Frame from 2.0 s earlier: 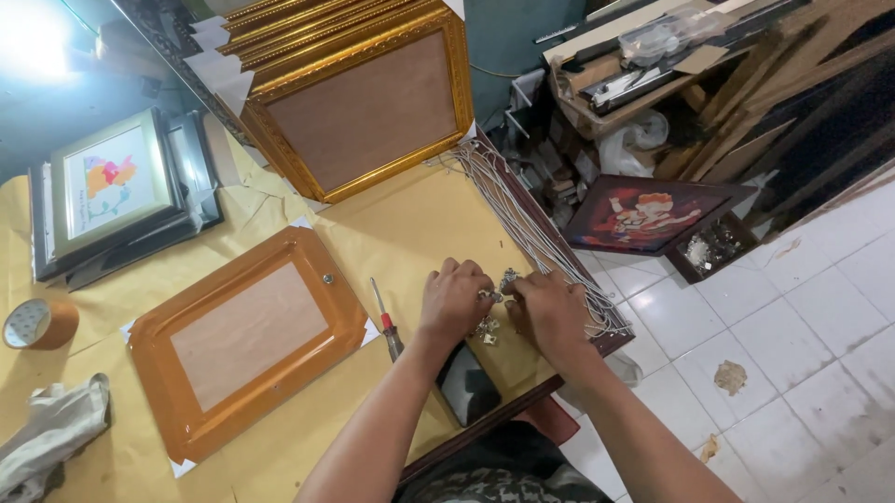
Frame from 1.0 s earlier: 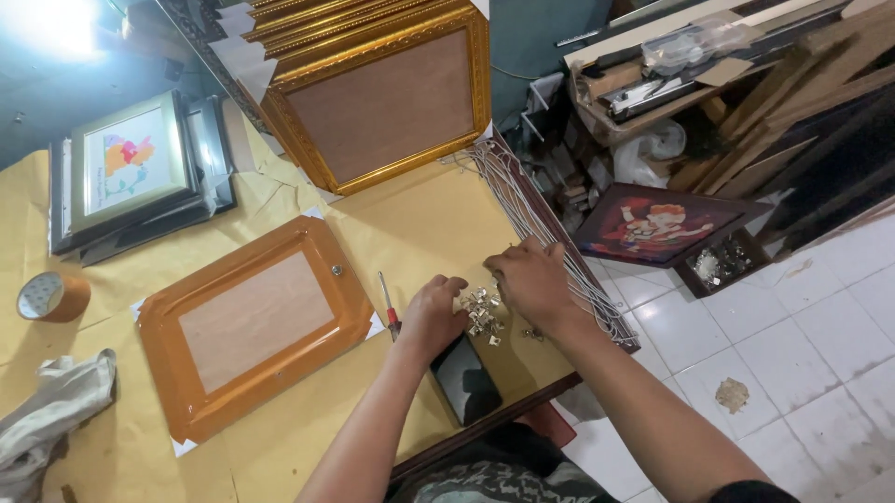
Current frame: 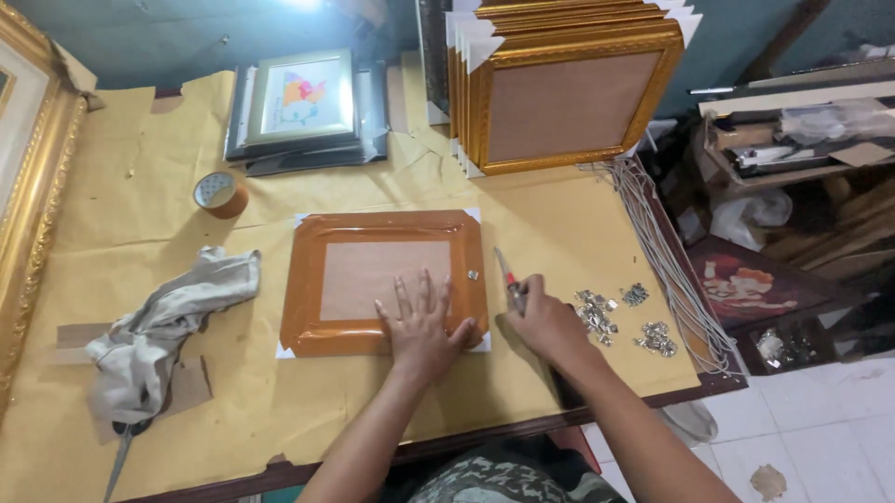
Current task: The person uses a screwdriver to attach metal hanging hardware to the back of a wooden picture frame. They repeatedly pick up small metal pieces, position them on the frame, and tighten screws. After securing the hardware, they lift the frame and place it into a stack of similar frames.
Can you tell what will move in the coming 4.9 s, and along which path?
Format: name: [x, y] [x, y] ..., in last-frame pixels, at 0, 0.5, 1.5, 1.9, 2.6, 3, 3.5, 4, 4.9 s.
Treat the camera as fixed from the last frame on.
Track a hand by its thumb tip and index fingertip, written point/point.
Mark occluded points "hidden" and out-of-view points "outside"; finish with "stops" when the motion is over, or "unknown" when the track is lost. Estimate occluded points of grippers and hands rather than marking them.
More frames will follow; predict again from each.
gold picture frame with brown taped back: [386, 281] [386, 270] [391, 240] stops
screwdriver with red collar: [513, 285] [494, 266] [430, 292] [429, 282] [423, 279] [423, 281] [414, 284] [414, 287] [399, 294]
small metal hanger: [473, 274] [473, 274] [416, 307] [416, 305] [415, 303] hidden hidden hidden hidden
left hand: [472, 322]/[449, 282] [451, 324]/[423, 294] [404, 328]/[404, 310] [408, 321]/[401, 306] [406, 313]/[401, 310] [407, 318]/[404, 318] [402, 329]/[401, 318] [401, 331]/[403, 317] [406, 325]/[395, 318]
right hand: [506, 313]/[522, 296] [482, 300]/[503, 286] [419, 298]/[423, 279] [417, 287]/[421, 267] [406, 283]/[411, 264] [410, 283]/[413, 266] [397, 293]/[401, 273] [396, 289]/[404, 272] [387, 327]/[351, 274]

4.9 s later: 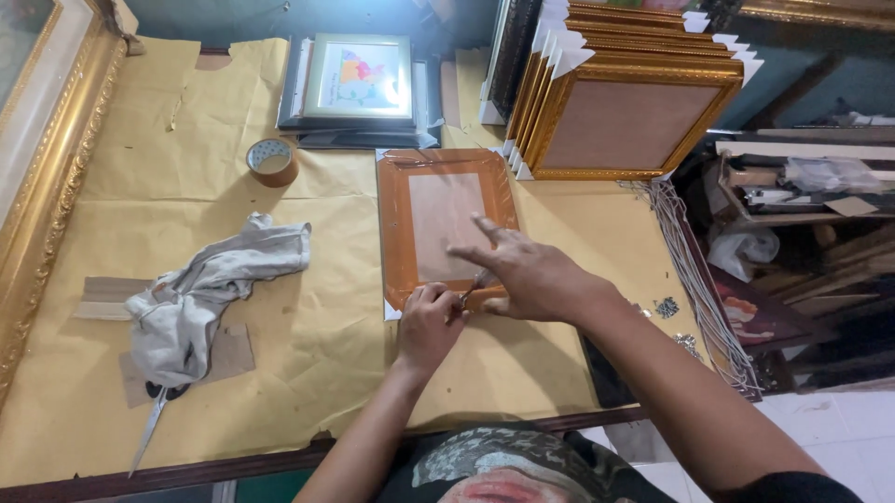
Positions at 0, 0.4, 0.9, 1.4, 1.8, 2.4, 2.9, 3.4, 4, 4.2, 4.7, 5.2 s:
screwdriver with red collar: [480, 281] [482, 284] [483, 280] [481, 280] [477, 283] [480, 278] [478, 274] [472, 285] [475, 280] [469, 284] [474, 285] [520, 269]
left hand: [464, 313]/[456, 306] [453, 301]/[455, 295] [454, 299]/[451, 292] [455, 299]/[454, 294] [455, 300]/[451, 294] [453, 301]/[451, 294] [452, 301]/[451, 295] [453, 300]/[451, 295] [453, 301]/[450, 294] [451, 299]/[450, 295] [453, 301]/[451, 295] [457, 291]/[452, 287]
right hand: [488, 308]/[456, 254] [492, 283]/[490, 262] [484, 254]/[520, 267] [508, 285]/[463, 257] [476, 272]/[487, 261] [482, 249]/[501, 258] [486, 294]/[454, 206] [494, 278]/[486, 286] [480, 282]/[476, 253] [491, 273]/[480, 283] [483, 279]/[485, 263] [562, 281]/[556, 264]

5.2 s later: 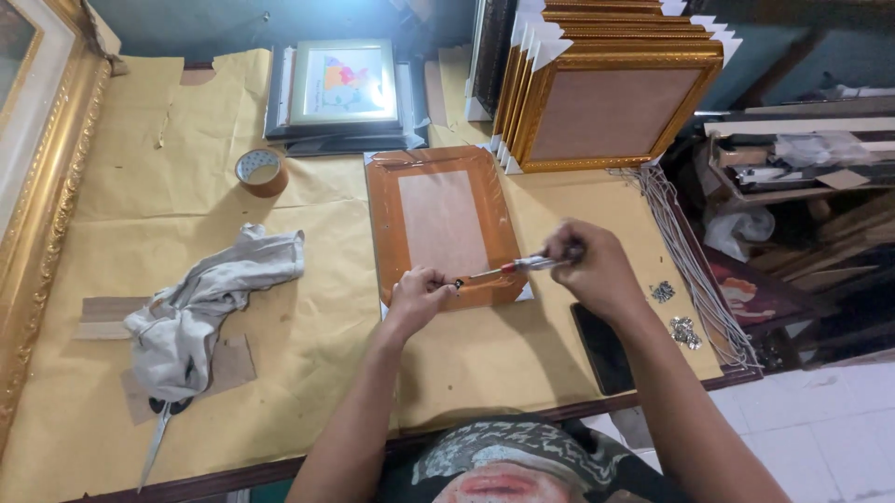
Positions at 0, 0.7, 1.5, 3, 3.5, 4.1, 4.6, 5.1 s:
gold picture frame with brown taped back: [442, 225] [447, 229] [447, 229] [447, 220] [496, 191] [608, 148] [607, 120] [607, 124]
screwdriver with red collar: [515, 265] [537, 285] [545, 289] stops
small metal hanger: [456, 282] [521, 287] hidden hidden hidden hidden hidden hidden
left hand: [454, 291]/[449, 288] [536, 282]/[539, 281] [652, 308]/[653, 309] [392, 251]/[383, 259] [412, 190]/[363, 171] [543, 152]/[519, 140] [550, 134]/[515, 120] [492, 207]/[465, 183]
right hand: [556, 275]/[549, 258] [572, 277]/[543, 275] [677, 301]/[673, 293] [451, 327]/[448, 263] [603, 228]/[618, 237] [700, 148]/[718, 127] [690, 111]/[716, 91] [589, 203]/[614, 169]

